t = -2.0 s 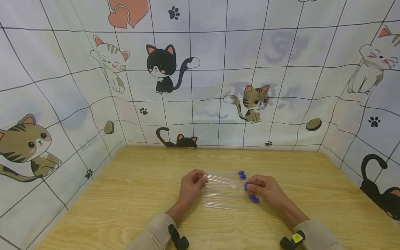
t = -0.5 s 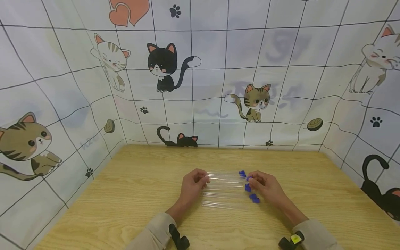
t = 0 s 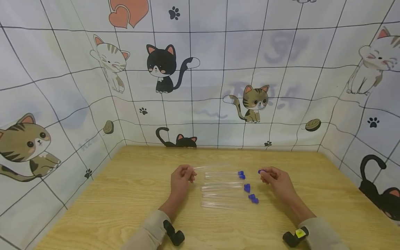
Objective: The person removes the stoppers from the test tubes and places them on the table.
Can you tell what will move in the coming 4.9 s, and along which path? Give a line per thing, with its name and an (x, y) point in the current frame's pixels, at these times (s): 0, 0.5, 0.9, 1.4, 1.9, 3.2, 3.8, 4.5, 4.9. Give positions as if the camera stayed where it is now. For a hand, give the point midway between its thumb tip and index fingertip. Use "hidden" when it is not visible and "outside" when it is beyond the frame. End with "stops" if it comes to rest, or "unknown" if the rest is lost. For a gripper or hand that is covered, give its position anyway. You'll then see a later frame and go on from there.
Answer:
clear test tube: (211, 167) (219, 175) (218, 175) (218, 176) (219, 177) (223, 181) stops
blue stopper: (261, 172) (255, 175) (252, 177) (249, 181) stops
left hand: (197, 169) (204, 174) (202, 174) (202, 175) (201, 176) (205, 182) stops
right hand: (262, 173) (259, 175) (256, 177) (253, 179) stops

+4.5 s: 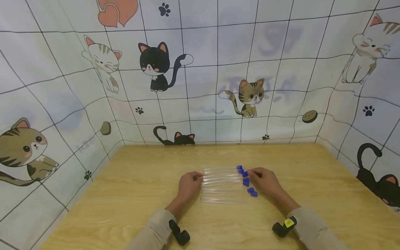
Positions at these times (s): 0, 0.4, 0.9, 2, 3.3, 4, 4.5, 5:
right hand: (251, 172) (250, 172) (250, 172) (248, 169) (243, 172) stops

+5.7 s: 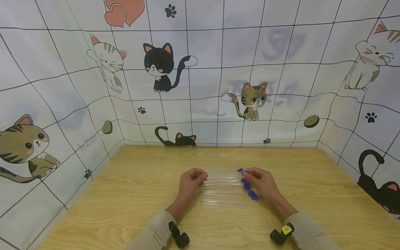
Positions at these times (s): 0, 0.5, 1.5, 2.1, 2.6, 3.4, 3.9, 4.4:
clear test tube: (224, 174) (224, 173) (213, 165) (218, 172) (218, 173) (220, 174) stops
blue stopper: (244, 174) (245, 172) (267, 164) (253, 173) (251, 174) (245, 175) stops
left hand: (209, 175) (210, 175) (193, 167) (200, 173) (201, 173) (202, 174) stops
right hand: (247, 174) (247, 173) (268, 164) (255, 172) (255, 173) (250, 174) (249, 174) (250, 170)

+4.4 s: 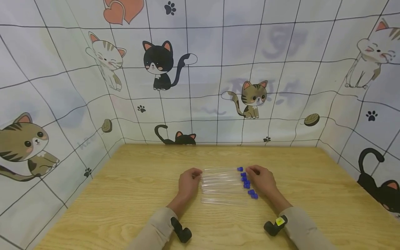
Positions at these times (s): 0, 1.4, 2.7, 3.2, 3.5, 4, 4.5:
left hand: (203, 175) (204, 173) (204, 167) (204, 167) (203, 167) (205, 167) (207, 168)
right hand: (250, 168) (247, 169) (247, 165) (246, 168) (243, 167) stops

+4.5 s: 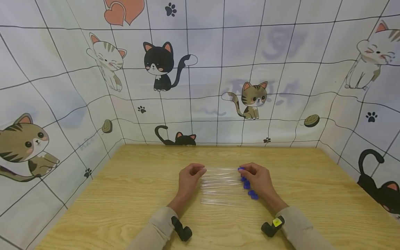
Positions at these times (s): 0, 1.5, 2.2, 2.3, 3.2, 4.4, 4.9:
left hand: (207, 168) (203, 166) (204, 167) (204, 167) (204, 167) (205, 160) (206, 160)

